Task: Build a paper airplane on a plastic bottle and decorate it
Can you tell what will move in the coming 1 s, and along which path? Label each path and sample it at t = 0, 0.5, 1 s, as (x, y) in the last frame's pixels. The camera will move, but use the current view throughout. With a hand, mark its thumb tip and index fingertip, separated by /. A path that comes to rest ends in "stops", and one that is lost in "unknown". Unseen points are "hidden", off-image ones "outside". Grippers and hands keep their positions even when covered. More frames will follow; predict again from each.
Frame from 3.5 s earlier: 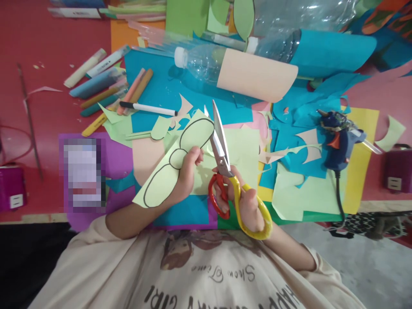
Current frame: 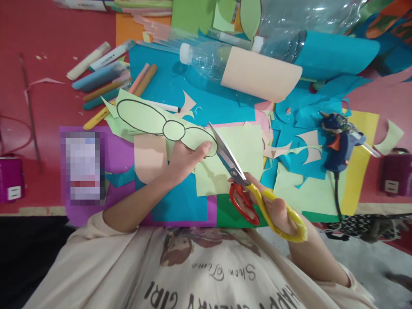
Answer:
light green paper propeller cutout: (174, 130) (174, 128) (177, 123)

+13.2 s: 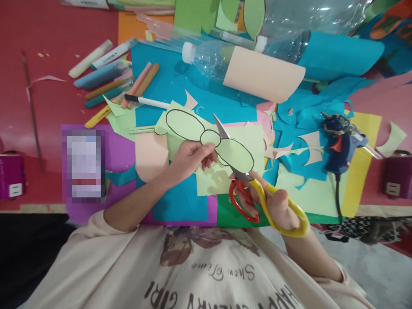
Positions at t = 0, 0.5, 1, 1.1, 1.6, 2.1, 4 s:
light green paper propeller cutout: (210, 139) (209, 138) (208, 137) (208, 137) (206, 140) (204, 142) (211, 152)
left hand: (219, 147)/(215, 165) (214, 144)/(209, 164) (211, 142)/(207, 165) (210, 142)/(207, 165) (208, 137)/(194, 154) (209, 137)/(201, 154) (213, 145)/(188, 159)
right hand: (284, 192)/(241, 194) (282, 194)/(232, 178) (276, 197)/(235, 186) (278, 197)/(237, 188) (274, 204)/(239, 190) (274, 205)/(241, 194) (287, 198)/(228, 191)

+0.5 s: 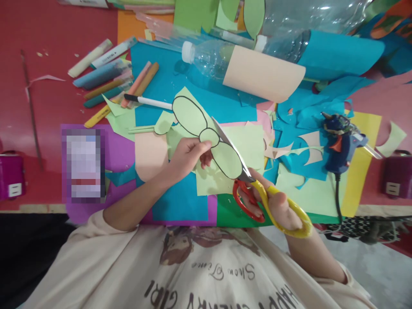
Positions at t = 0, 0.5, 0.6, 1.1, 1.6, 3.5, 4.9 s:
light green paper propeller cutout: (209, 137) (208, 137) (208, 137) (206, 139) (204, 141) (211, 152) (224, 150)
left hand: (214, 144)/(209, 164) (210, 142)/(207, 165) (210, 142)/(206, 165) (207, 137)/(194, 154) (209, 137)/(201, 154) (213, 144)/(188, 158) (216, 150)/(210, 169)
right hand: (282, 194)/(232, 178) (276, 196)/(235, 186) (278, 197)/(237, 188) (274, 203)/(239, 190) (274, 205)/(241, 194) (287, 198)/(228, 191) (277, 192)/(231, 202)

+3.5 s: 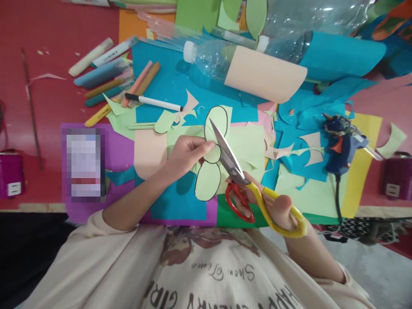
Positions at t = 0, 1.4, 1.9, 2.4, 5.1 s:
light green paper propeller cutout: (212, 152) (225, 150) (223, 153) (222, 156) (217, 169)
left hand: (214, 144)/(189, 158) (217, 150)/(211, 169) (216, 151)/(211, 170) (211, 140)/(208, 159) (215, 147)/(198, 160)
right hand: (288, 199)/(229, 191) (278, 192)/(231, 202) unknown

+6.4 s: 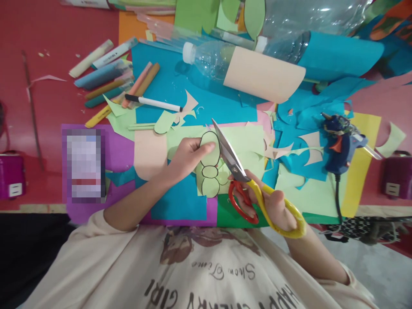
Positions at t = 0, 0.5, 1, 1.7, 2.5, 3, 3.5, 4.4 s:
scissors with red and yellow handles: (243, 177) (246, 177) (254, 180) (264, 181) (268, 139) stops
light green paper propeller cutout: (210, 171) (208, 172) (203, 170) (194, 164) (204, 152) (196, 140) (232, 144) (214, 142)
left hand: (216, 145)/(196, 158) (216, 146)/(198, 159) (217, 149)/(215, 160) (217, 150)/(209, 162) (204, 121)/(213, 131) (186, 113)/(190, 124) (223, 175)/(242, 173) (217, 157)/(226, 133)
right hand: (278, 192)/(234, 191) (280, 196)/(233, 188) (288, 198)/(240, 187) (298, 202)/(252, 191) (267, 153)/(270, 135) (240, 155)/(238, 158) (228, 138)/(230, 142) (315, 147)/(360, 151)

